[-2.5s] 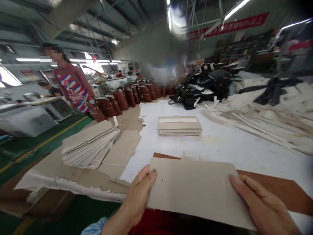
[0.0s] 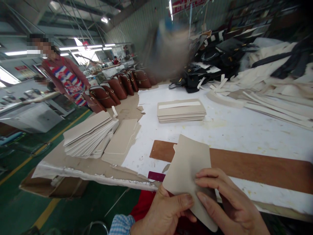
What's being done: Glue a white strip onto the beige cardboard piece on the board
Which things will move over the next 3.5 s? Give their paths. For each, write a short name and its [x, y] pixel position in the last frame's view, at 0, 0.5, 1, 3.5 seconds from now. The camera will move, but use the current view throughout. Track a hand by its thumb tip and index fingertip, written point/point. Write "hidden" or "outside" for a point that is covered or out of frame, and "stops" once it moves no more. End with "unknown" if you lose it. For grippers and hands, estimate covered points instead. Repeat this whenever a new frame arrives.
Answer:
beige cardboard piece: [191, 175] [189, 175] [191, 176] [216, 172]
left hand: [196, 198]/[194, 179] [199, 197]/[198, 189] [201, 199]/[201, 194] [176, 164]/[177, 165]
right hand: [202, 191]/[198, 187] [198, 192]/[195, 191] [202, 183]/[202, 196] unknown

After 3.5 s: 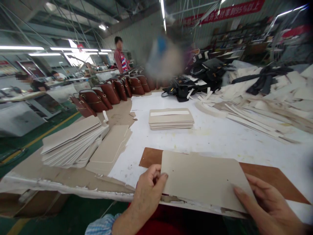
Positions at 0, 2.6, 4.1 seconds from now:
beige cardboard piece: [203, 180] [190, 171] [190, 171]
yellow glue bottle with green nozzle: hidden outside [270, 188]

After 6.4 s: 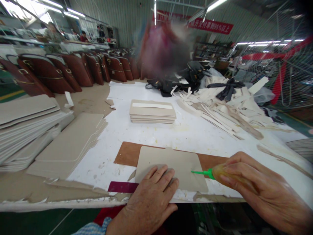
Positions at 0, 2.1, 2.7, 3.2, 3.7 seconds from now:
yellow glue bottle with green nozzle: [230, 175] [202, 168] [172, 165] [175, 164] [171, 163]
left hand: [180, 209]/[179, 182] [145, 185]/[149, 181] [142, 182]/[143, 177] stops
right hand: [221, 177]/[217, 175] [194, 162]/[195, 160] [166, 163]/[165, 164] [168, 161]/[168, 164] [164, 162]/[162, 164]

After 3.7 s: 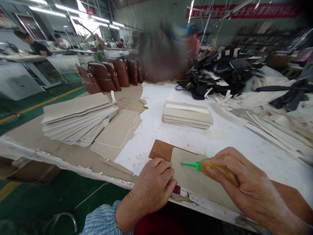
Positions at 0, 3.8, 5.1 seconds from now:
right hand: [208, 167]/[204, 169] [225, 117]/[229, 114] unknown

